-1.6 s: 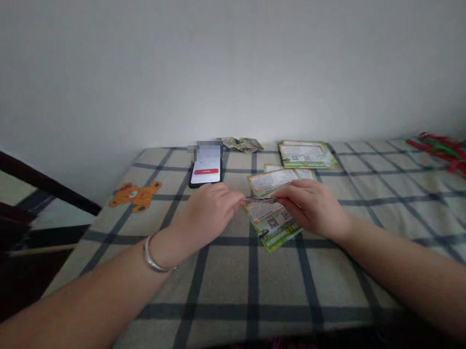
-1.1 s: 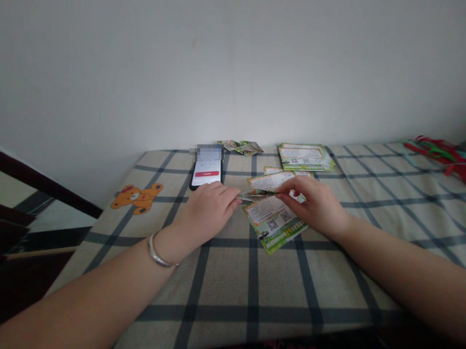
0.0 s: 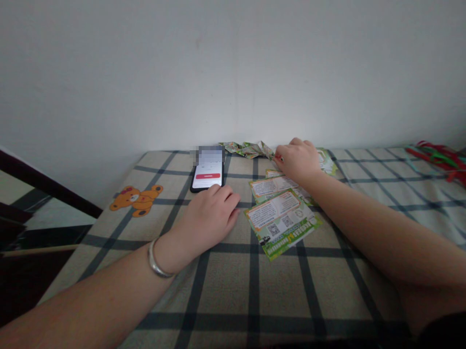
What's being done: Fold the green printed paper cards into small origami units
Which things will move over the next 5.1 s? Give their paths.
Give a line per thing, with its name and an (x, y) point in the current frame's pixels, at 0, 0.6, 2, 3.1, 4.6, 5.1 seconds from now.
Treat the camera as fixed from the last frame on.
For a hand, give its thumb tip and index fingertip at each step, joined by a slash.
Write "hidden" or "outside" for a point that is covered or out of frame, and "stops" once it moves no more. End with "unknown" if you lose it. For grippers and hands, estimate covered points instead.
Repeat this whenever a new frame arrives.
left hand: (237, 210)/(235, 206) (237, 210)/(236, 206) (247, 218)/(243, 203) (257, 231)/(256, 212) (260, 235)/(257, 206) (260, 234)/(264, 212)
right hand: (277, 157)/(280, 159) (278, 158)/(276, 151) (273, 228)/(267, 196) (278, 219)/(283, 185) (286, 206)/(278, 190) (297, 194)/(284, 186)

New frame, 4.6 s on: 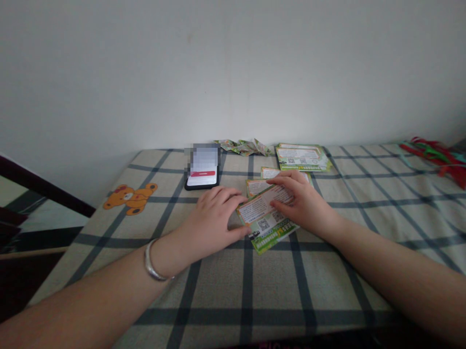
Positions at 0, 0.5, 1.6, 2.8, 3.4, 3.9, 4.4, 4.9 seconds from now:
green printed paper card: (270, 217) (268, 207) (260, 203) (263, 215) (266, 225) (267, 220) stops
left hand: (249, 229)/(247, 201) (249, 228)/(253, 206) (246, 223)/(251, 203) (239, 212)/(242, 195) (247, 210)/(249, 203) (247, 219)/(245, 203) (245, 221)/(241, 208) (246, 219)/(243, 211)
right hand: (276, 200)/(267, 184) (286, 187)/(273, 180) (292, 205)/(268, 193) (283, 231)/(273, 230) (275, 230)/(275, 232) (269, 214)/(277, 214) (269, 213)/(272, 206) (269, 214)/(272, 206)

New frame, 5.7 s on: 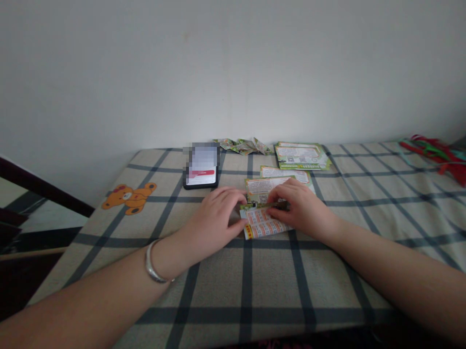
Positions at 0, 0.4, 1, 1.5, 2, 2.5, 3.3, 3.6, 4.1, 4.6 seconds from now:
green printed paper card: (267, 221) (265, 222) (256, 216) stops
left hand: (245, 219)/(246, 206) (245, 216)/(246, 206) (238, 205)/(240, 201) (236, 203)/(237, 200) (234, 202)/(236, 201) (235, 201)/(236, 203) (235, 204)/(235, 204) (234, 204)/(236, 199) (236, 205)/(239, 206) (242, 214)/(239, 210)
right hand: (269, 210)/(271, 205) (268, 209)/(269, 207) (272, 205)/(271, 199) (273, 203)/(274, 201) (273, 202)/(275, 203) (272, 202)/(272, 202) (267, 205)/(271, 202) (268, 206)/(262, 212) (263, 218)/(260, 214) (261, 219)/(263, 215)

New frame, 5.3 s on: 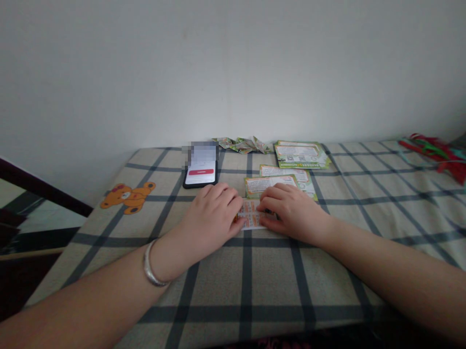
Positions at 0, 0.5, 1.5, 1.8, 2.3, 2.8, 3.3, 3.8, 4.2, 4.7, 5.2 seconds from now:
left hand: (243, 217)/(238, 208) (247, 224)/(249, 224) (245, 229)/(253, 232) (244, 230)/(252, 234) (240, 232)/(249, 233) (234, 229)/(243, 238) (231, 228)/(239, 241) (230, 228)/(235, 242) (225, 226)/(232, 243) (233, 238)/(234, 231) (233, 229)/(234, 231)
right hand: (260, 219)/(260, 213) (261, 221)/(258, 221) (261, 228)/(256, 231) (260, 231)/(255, 234) (267, 232)/(262, 236) (279, 231)/(274, 239) (286, 229)/(278, 239) (292, 229)/(282, 241) (297, 229)/(290, 241) (279, 233)/(269, 227) (279, 226)/(273, 225)

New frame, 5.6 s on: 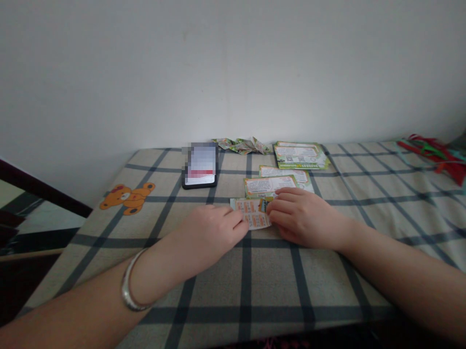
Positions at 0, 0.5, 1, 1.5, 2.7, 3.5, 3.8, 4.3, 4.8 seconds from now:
green printed paper card: (255, 213) (259, 211) (262, 216) (267, 218) (263, 219) stops
left hand: (234, 229)/(238, 230) (238, 223)/(243, 221) (236, 228)/(247, 225) (240, 227)/(253, 224) (237, 225)/(246, 216) (235, 220)/(247, 211) (235, 218)/(247, 210) (239, 226)/(249, 223) (242, 227)/(250, 224)
right hand: (276, 223)/(276, 225) (275, 222)/(277, 223) (284, 229)/(271, 231) (287, 232)/(272, 235) (268, 219)/(262, 217) (267, 225)/(256, 217) (266, 225)/(257, 218) (266, 223)/(257, 214) (266, 215)/(258, 209)

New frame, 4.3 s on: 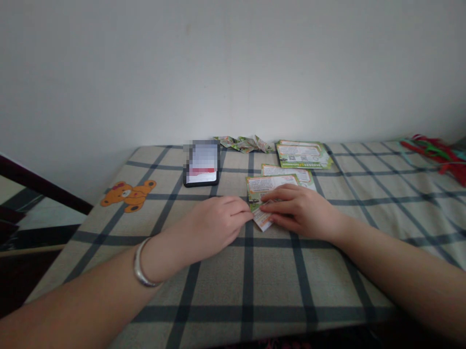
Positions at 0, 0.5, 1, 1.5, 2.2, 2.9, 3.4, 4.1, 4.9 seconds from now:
left hand: (243, 223)/(252, 220) (246, 224)/(253, 220) (244, 227)/(255, 221) (242, 229)/(260, 221) (243, 229)/(253, 226) (239, 239)/(257, 231) (241, 239)/(258, 231) (246, 242)/(264, 235) (248, 238)/(263, 233)
right hand: (270, 220)/(260, 211) (269, 212)/(262, 206) (271, 210)/(273, 207) (271, 210)/(275, 207) (271, 231)/(264, 230) (273, 231)/(263, 231) (274, 232)/(267, 233) (273, 232)/(267, 234) (284, 223)/(275, 227)

